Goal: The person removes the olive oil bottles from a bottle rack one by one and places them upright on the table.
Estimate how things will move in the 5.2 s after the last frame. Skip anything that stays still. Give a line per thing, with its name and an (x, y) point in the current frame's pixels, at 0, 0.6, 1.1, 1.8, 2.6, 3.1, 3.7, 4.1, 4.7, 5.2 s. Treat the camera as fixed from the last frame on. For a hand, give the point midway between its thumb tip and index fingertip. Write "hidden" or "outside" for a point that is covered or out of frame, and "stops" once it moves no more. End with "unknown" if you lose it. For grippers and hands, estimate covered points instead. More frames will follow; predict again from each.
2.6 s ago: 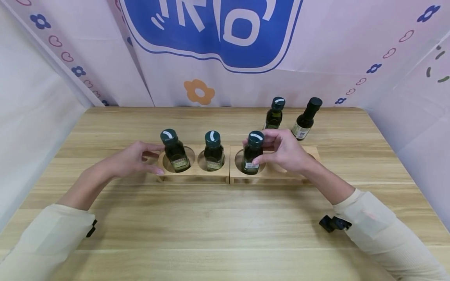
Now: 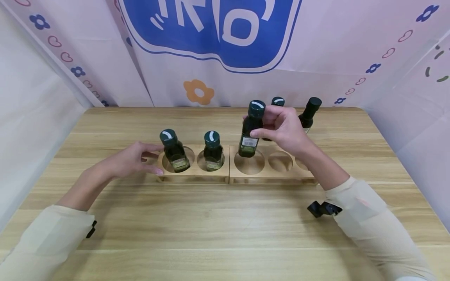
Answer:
green-capped olive oil bottle: (251, 130) (248, 123) (247, 119) (246, 114) (241, 118) (239, 121) stops
right hand: (242, 124) (237, 118) (237, 112) (236, 108) (232, 112) (229, 113) stops

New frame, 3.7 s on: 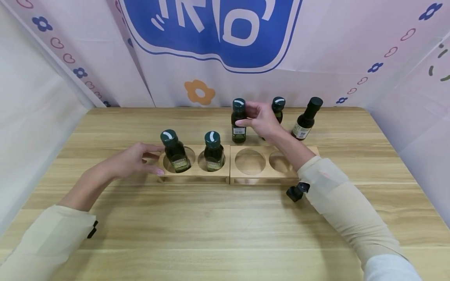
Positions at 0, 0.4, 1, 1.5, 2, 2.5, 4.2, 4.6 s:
right hand: (229, 114) (228, 114) (227, 114) (230, 115) (230, 113) (235, 103) (214, 150) (207, 154)

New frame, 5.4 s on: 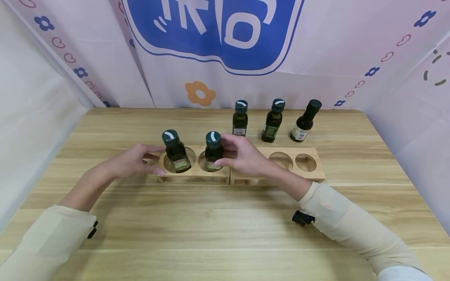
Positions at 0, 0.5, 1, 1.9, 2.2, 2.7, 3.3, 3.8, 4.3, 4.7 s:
green-capped olive oil bottle: (214, 152) (214, 152) (214, 152) (214, 152) (213, 153) (214, 152) (215, 150) (215, 148) (215, 144) (216, 138)
right hand: (206, 151) (204, 152) (204, 151) (204, 151) (203, 152) (204, 151) (204, 149) (205, 145) (204, 141) (206, 134)

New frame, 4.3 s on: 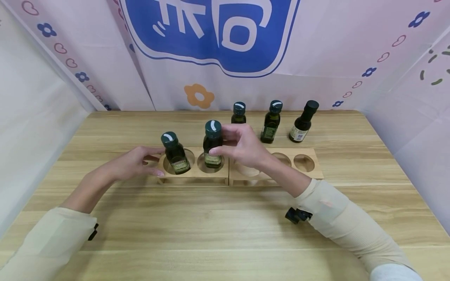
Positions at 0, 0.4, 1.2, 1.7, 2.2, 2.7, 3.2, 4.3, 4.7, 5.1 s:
green-capped olive oil bottle: (213, 145) (214, 139) (211, 133) (212, 128) (208, 123) (207, 121) (204, 122) (203, 126) stops
right hand: (202, 142) (204, 135) (201, 128) (200, 125) (197, 119) (195, 116) (192, 116) (191, 122) stops

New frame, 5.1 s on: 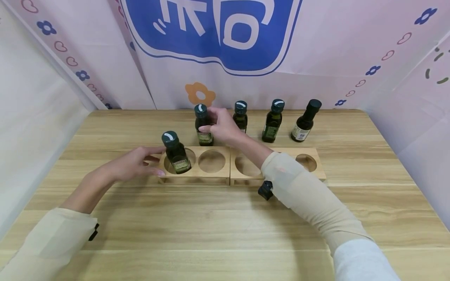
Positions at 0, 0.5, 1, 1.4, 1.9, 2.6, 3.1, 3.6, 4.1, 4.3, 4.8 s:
right hand: (193, 121) (192, 122) (199, 123) (198, 122) (192, 131) (179, 142) (175, 144) (173, 145) (167, 149) stops

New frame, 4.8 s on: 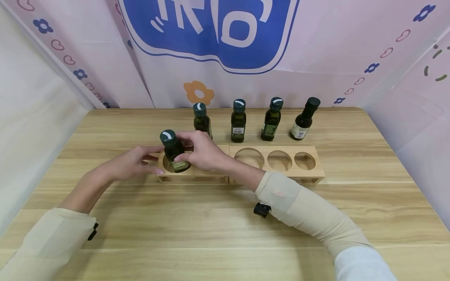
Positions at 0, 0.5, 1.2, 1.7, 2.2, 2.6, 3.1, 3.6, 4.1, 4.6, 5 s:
green-capped olive oil bottle: (175, 152) (175, 152) (176, 153) (176, 152) (177, 149) (180, 142) (179, 139) (179, 133) (176, 130) stops
right hand: (164, 149) (165, 149) (165, 149) (166, 149) (167, 147) (169, 139) (170, 135) (168, 129) (165, 125) stops

